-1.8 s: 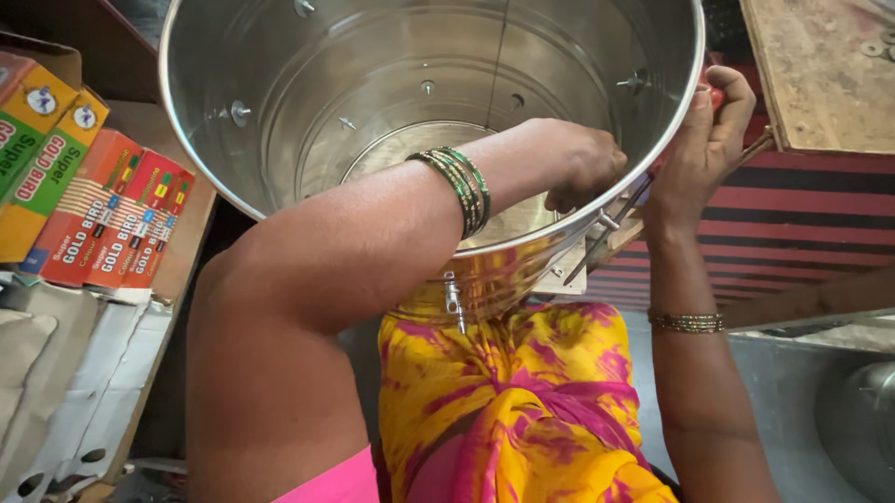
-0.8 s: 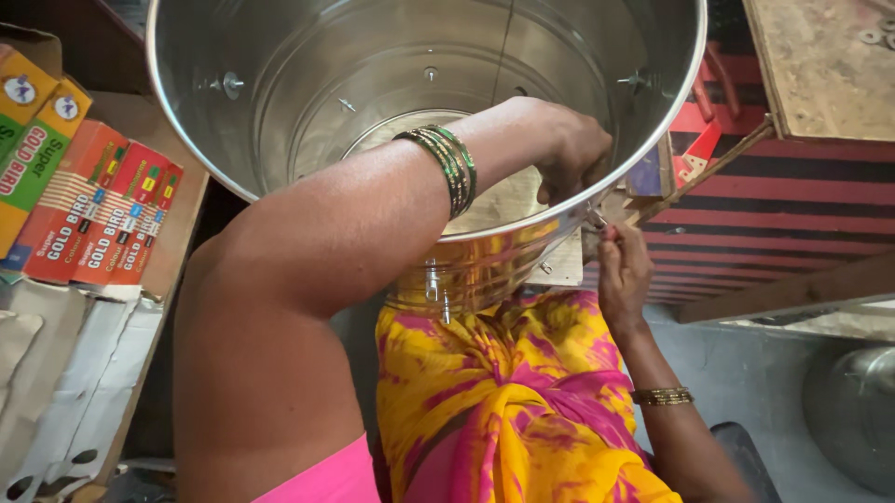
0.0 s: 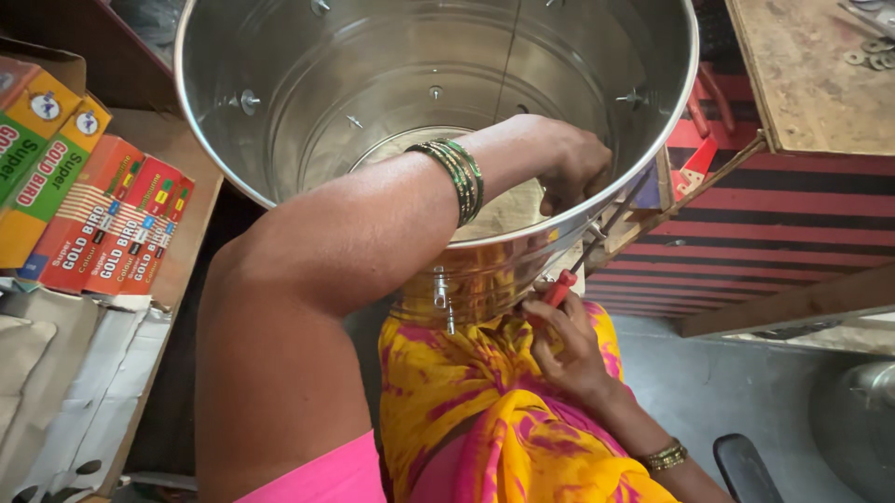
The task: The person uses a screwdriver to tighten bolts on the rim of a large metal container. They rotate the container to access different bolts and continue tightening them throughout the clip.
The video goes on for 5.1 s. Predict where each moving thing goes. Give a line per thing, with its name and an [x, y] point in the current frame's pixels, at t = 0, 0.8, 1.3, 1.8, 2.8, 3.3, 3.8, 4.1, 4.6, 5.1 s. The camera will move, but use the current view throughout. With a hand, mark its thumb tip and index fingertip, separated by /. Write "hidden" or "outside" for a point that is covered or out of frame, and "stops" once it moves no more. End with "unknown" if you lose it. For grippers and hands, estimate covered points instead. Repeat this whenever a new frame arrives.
large stainless steel container: [436, 123] [438, 125] [443, 125] [437, 123] [442, 113] [442, 115] [450, 130] [457, 138] [446, 136] [458, 131]
red-handled screwdriver: [583, 257] [573, 257] [571, 263] [577, 245] [619, 181] [626, 187] [642, 179] [647, 181] [662, 119] hidden
left hand: [569, 217]/[574, 215] [564, 214]/[572, 205] [566, 217]/[573, 202] [567, 224]/[569, 215] [570, 206]/[566, 214] [568, 211]/[574, 210] [552, 124]/[529, 96] [349, 161]/[322, 140] [417, 249]/[342, 225] [433, 236]/[361, 216]
right hand: [541, 333]/[532, 302] [521, 309]/[519, 297] [522, 288]/[544, 234] [552, 232]/[566, 204] [636, 123]/[635, 116] [655, 105]/[656, 98] [664, 108]/[665, 100] [669, 109]/[665, 102] [682, 55]/[679, 42] [718, 44]/[720, 22]

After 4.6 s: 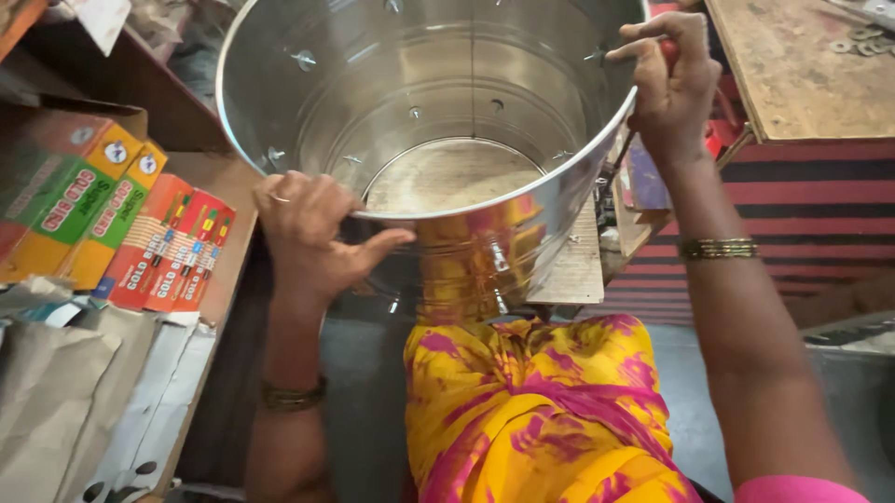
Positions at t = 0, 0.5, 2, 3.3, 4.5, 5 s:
red-handled screwdriver: [642, 101] hidden [692, 203] [670, 168] [615, 211] [588, 249]
left hand: [415, 235]/[348, 217] [428, 221]/[364, 208] [522, 136]/[495, 117] [559, 195]/[565, 195] [552, 197]/[554, 198] [558, 197]/[568, 193]
right hand: [652, 39]/[648, 28] [675, 24]/[674, 4] [694, 162]/[705, 140] [710, 131]/[705, 131] [656, 170]/[644, 176] [569, 283]/[565, 273]

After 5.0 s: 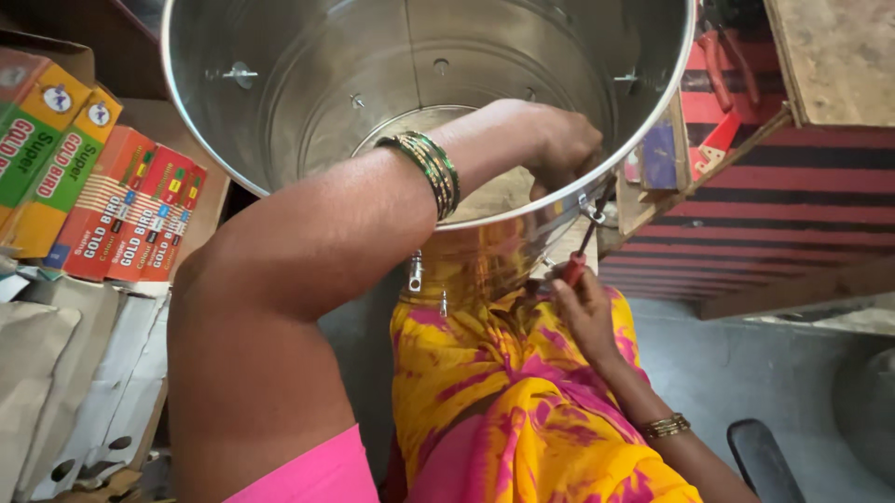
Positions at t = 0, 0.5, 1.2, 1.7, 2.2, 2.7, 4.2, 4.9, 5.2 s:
large stainless steel container: [428, 101] [436, 108] [437, 107] [434, 110] [435, 112] [443, 112] [439, 118] [443, 101] [435, 100]
red-handled screwdriver: [583, 249] [574, 268] [663, 186] [641, 182] [606, 226] [598, 234] [583, 282] [589, 274] [592, 261]
left hand: [560, 199]/[570, 193] [564, 191]/[581, 181] [563, 202]/[579, 189] [557, 203]/[566, 196] [564, 208]/[569, 191] [557, 217]/[569, 196] [588, 147]/[574, 140] [222, 135]/[234, 150] [245, 152]/[260, 177]
right hand: [561, 284]/[557, 273] [519, 340]/[536, 301] [719, 122]/[734, 99] [704, 105]/[687, 110] [634, 214]/[608, 232] [594, 253]/[582, 249] [558, 307]/[552, 311] [575, 292]/[553, 291] [580, 267]/[561, 268]

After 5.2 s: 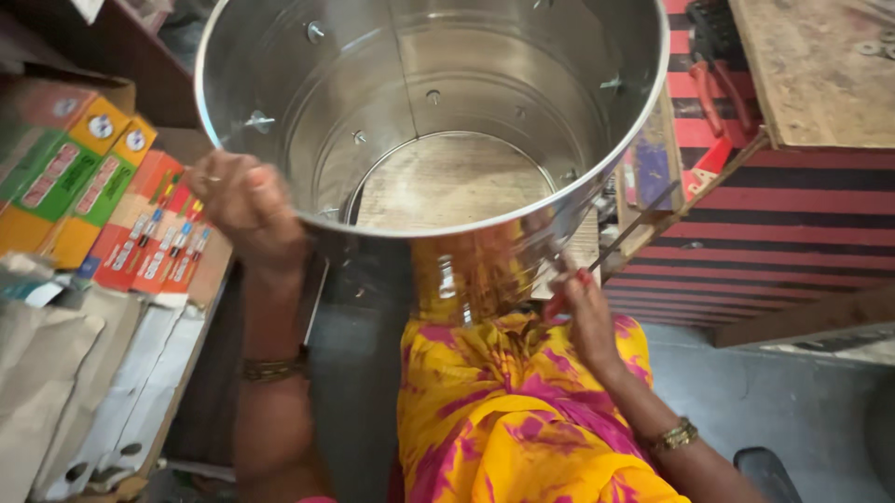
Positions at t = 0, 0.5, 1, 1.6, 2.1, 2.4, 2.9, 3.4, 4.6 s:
large stainless steel container: [434, 123] [435, 146] [425, 138] [424, 139] [423, 137] [426, 139] [424, 138] [431, 132] [430, 128]
red-handled screwdriver: [587, 272] [605, 254] [753, 248] [748, 230] [714, 180] [716, 176] [684, 200] [601, 243] [686, 183]
left hand: [262, 167]/[275, 189] [462, 228]/[427, 248] [545, 183]/[528, 184] [568, 198]/[556, 207] [575, 200]/[559, 215] [574, 201]/[562, 212] [543, 203]/[547, 210] [530, 214]/[545, 210] [545, 208]/[553, 215]
right hand: [576, 278]/[559, 280] [603, 250]/[594, 252] [762, 278]/[767, 254] [777, 238]/[779, 241] [745, 168]/[737, 158] [751, 161]/[738, 141] [705, 190]/[701, 180] [621, 245]/[611, 223] [711, 178]/[715, 127]

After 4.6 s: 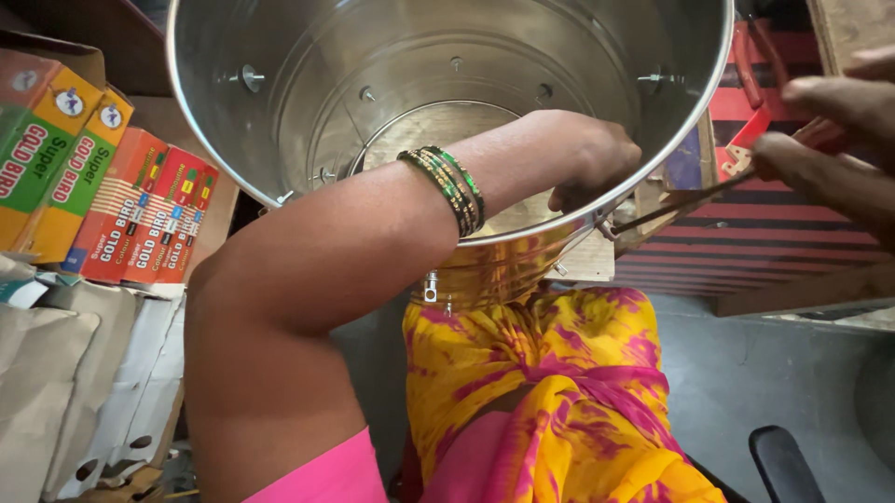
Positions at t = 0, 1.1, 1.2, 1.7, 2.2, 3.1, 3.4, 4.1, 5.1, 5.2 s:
red-handled screwdriver: [748, 175] [582, 277] [588, 276] [580, 292] [583, 297] [626, 214] [616, 234] [561, 295] [552, 309] [550, 308]
left hand: [578, 199]/[586, 206] [570, 205]/[586, 208] [570, 203]/[582, 204] [584, 204]/[591, 195] [586, 210]/[607, 189] [577, 217]/[587, 204] [575, 221]/[588, 214] [580, 219]/[589, 206] [578, 212]/[598, 193] [590, 211]/[597, 196]
right hand: [781, 171]/[790, 110] [563, 293]/[548, 292] [566, 300]/[552, 291] [538, 355]/[558, 307] [551, 350]/[559, 316] [681, 160]/[666, 154] [642, 232]/[621, 228] [544, 325]/[517, 338] [511, 387]/[506, 334] [506, 378]/[501, 329]

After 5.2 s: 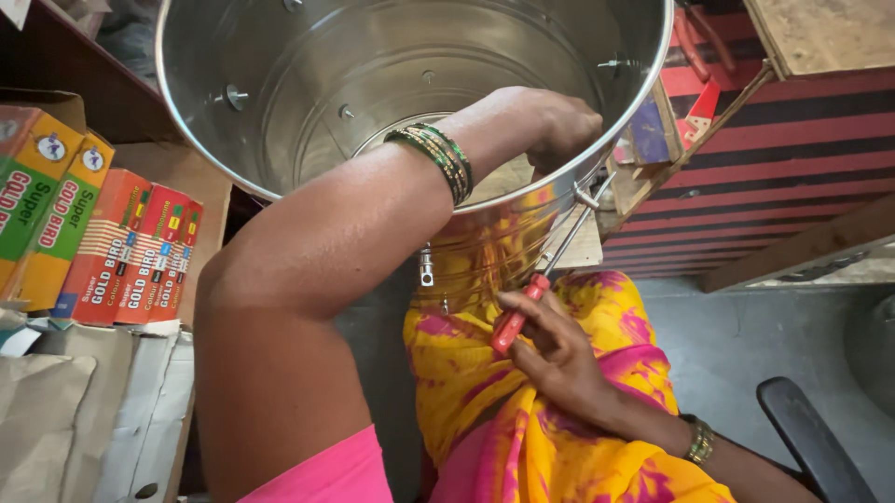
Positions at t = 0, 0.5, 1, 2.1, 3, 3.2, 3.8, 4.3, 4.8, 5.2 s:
large stainless steel container: [417, 103] [416, 102] [428, 106] [435, 95] [447, 104] [450, 107] [420, 93] [376, 165] [384, 133] [404, 92]
red-handled screwdriver: [547, 271] [539, 252] [607, 157] [644, 117] [652, 254] [568, 295] [607, 252] [605, 219] [571, 267] [571, 266]
left hand: [570, 176]/[575, 162] [570, 175]/[570, 162] [574, 176]/[571, 165] [557, 180]/[550, 181] unknown
right hand: [515, 345]/[504, 298] [504, 297]/[503, 272] [582, 151]/[611, 117] [678, 66]/[704, 19] [607, 249]/[612, 220] [537, 300]/[548, 239] [566, 228]/[595, 155] [562, 193]/[567, 152] [539, 247]/[575, 177] [533, 238]/[573, 179]

